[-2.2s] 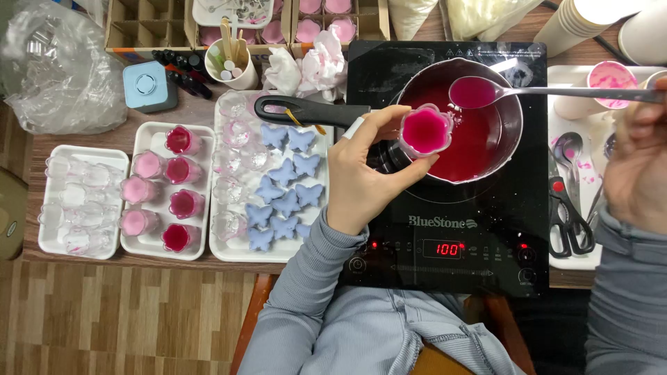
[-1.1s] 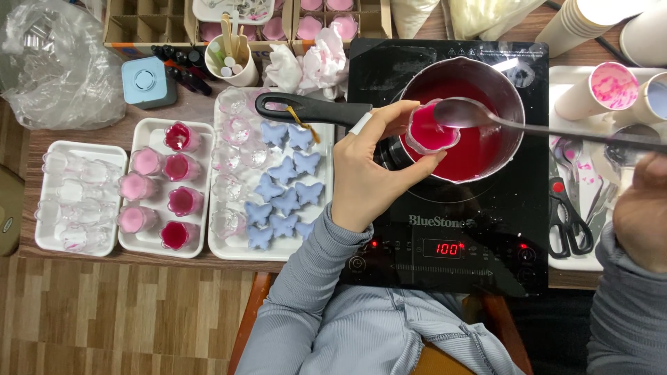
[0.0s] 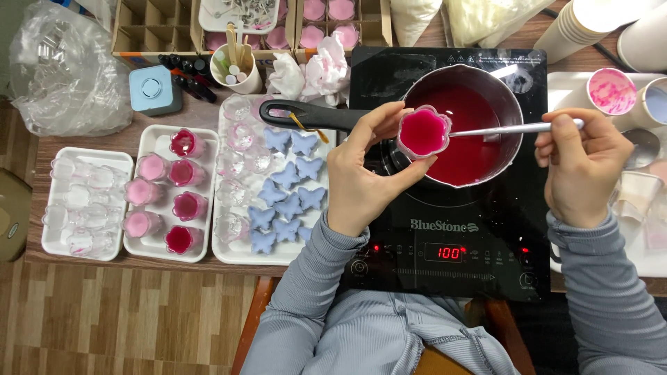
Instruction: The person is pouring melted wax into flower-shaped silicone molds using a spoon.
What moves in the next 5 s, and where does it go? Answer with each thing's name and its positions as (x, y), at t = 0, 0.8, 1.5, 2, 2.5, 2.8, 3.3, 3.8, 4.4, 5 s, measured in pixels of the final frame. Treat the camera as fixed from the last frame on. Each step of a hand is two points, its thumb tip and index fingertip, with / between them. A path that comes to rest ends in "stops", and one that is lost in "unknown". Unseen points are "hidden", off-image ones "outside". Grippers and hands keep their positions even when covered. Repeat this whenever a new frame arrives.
long metal spoon: (495, 130) (553, 93) (542, 114) (553, 148) (570, 97) (531, 124) (500, 130) (562, 96) (549, 107) (563, 100)
flower-shaped mold with wax: (423, 132) (426, 129) (433, 129) (430, 130) (427, 131) (423, 129) (421, 129) (428, 128) (438, 129) (435, 129)
left hand: (431, 159)/(399, 103) (435, 155)/(400, 98) (444, 153)/(404, 95) (440, 154)/(398, 97) (437, 155)/(394, 102) (435, 156)/(388, 100) (431, 155)/(385, 100) (438, 152)/(393, 98) (449, 152)/(407, 98) (446, 154)/(402, 99)
right hand: (560, 119)/(547, 123) (654, 107)/(636, 113) (663, 110)/(640, 124) outside/(645, 195) outside/(645, 158) (616, 120)/(605, 126) (577, 119)/(565, 123) (663, 118)/(649, 115) (663, 113)/(641, 121) outside/(651, 146)

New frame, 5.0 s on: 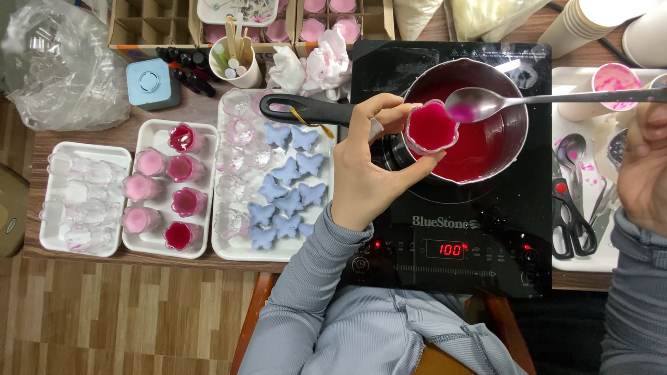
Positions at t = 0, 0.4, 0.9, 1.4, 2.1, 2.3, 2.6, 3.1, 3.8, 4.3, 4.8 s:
long metal spoon: (561, 98) (560, 96) (529, 115) (508, 115) (496, 125) (496, 125) (496, 125) (496, 125) hidden hidden hidden
flower-shaped mold with wax: (430, 128) (430, 129) (426, 130) (396, 141) (281, 192) (232, 209) (155, 232) (39, 271) outside outside outside
left hand: (442, 153)/(398, 97) (439, 155)/(396, 99) (435, 154)/(391, 101) (418, 161)/(372, 107) (353, 189)/(296, 148) (324, 196)/(265, 154) (277, 207)/(215, 174) (211, 229)/(142, 199) (154, 244)/(80, 235) (122, 239)/(54, 239) (103, 225)/(45, 225)
right hand: (666, 131)/(648, 144) (659, 101)/(642, 113) (599, 105)/(590, 112) (559, 106)/(560, 98) (493, 149)/(522, 112) (372, 193)/(385, 123) (277, 222)/(254, 152) (193, 237)/(157, 167) (125, 256)/(53, 201) (90, 256)/(5, 212) (77, 238)/outside

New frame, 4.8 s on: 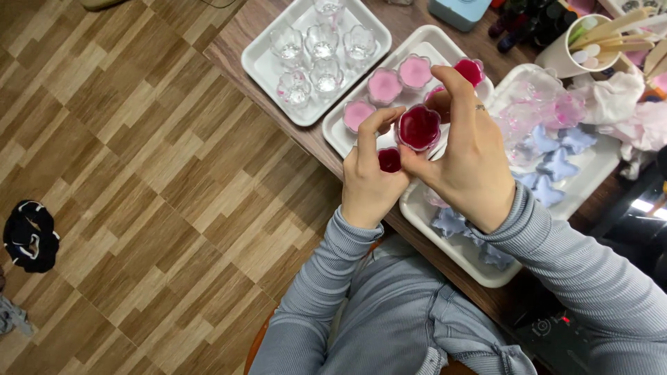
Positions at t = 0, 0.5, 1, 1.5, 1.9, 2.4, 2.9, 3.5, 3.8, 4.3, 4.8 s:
flower-shaped mold with wax: (419, 128) (401, 115) (405, 108) (399, 108) (395, 113) (394, 116) (395, 116) (400, 139) stops
flower-shaped mold with wax: (415, 72) (415, 72) (415, 72) (415, 72) (415, 72) (415, 72) (415, 72) (415, 72) (415, 72) (432, 72) (447, 52)
left hand: (414, 147)/(390, 109) (397, 142)/(379, 96) (404, 150)/(382, 93) (406, 154)/(379, 87) (403, 160)/(376, 89) (402, 161)/(375, 88) (404, 163)/(376, 89) (422, 153)/(376, 78) (420, 100)/(410, 47) (431, 70)/(426, 28) (423, 73)/(430, 17)
right hand: (404, 146)/(439, 67) (390, 132)/(414, 58) (395, 125)/(417, 54) (389, 123)/(407, 58) (386, 125)/(399, 64) (384, 129)/(399, 67) (385, 133)/(399, 66) (425, 87)/(440, 43) (429, 92)/(437, 37) (422, 81)/(436, 37) (442, 64)/outside

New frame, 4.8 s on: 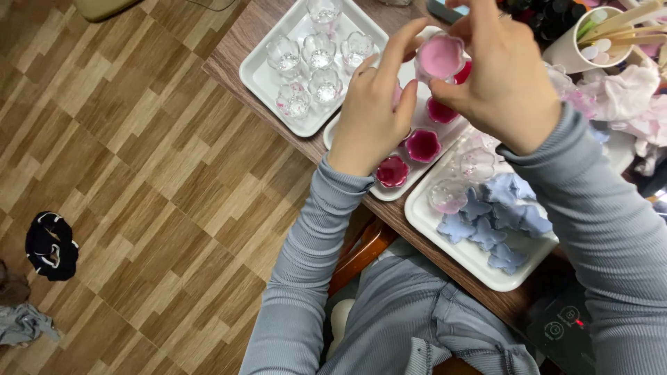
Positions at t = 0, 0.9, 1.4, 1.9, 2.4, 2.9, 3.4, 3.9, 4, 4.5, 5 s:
flower-shaped mold with wax: (440, 58) outside outside outside outside outside outside outside outside outside outside
left hand: (414, 82)/(417, 26) (547, 295)/(566, 240) outside outside outside outside outside outside outside outside outside
right hand: (432, 72)/(460, 4) (572, 315)/(636, 266) outside outside outside outside outside outside outside outside outside

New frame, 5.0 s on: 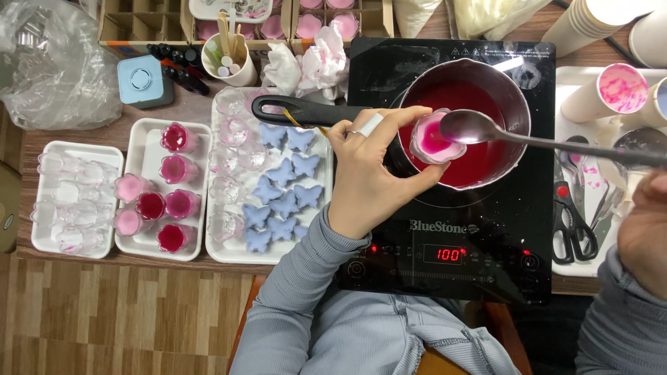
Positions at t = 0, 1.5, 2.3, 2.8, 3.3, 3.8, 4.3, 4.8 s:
long metal spoon: (558, 145) (529, 121) (552, 126) (556, 163) (574, 106) (524, 131) (494, 136) (541, 109)
flower-shaped mold with wax: (438, 138) (417, 137) (446, 137) (438, 137) (433, 138) (432, 138) (424, 136) (427, 134)
left hand: (443, 168)/(427, 118) (424, 165)/(401, 112) (449, 169)/(435, 115) (440, 168)/(426, 114) (434, 168)/(419, 117) (438, 171)/(418, 120) (432, 166)/(410, 115) (436, 165)/(414, 114)
right hand: outside/(648, 197) (627, 136)/(614, 141) outside/(650, 153) outside/(644, 213) outside (602, 124)/(590, 130) (569, 128)/(557, 129) (634, 125)/(623, 128)

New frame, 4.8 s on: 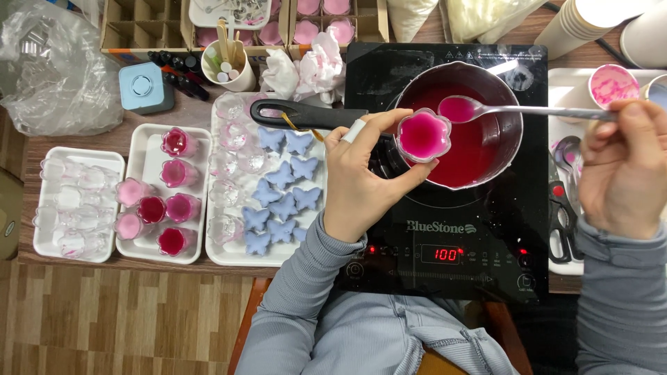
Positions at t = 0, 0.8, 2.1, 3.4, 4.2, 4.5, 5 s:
long metal spoon: (537, 110) (544, 123) (562, 107) (541, 106) (548, 122) (557, 123) (575, 93)
right hand: (629, 126)/(617, 129) (656, 125)/(631, 138) (665, 128)/(641, 133) (632, 111)/(620, 121) outside/(660, 167) outside/(651, 177) outside/(655, 147)

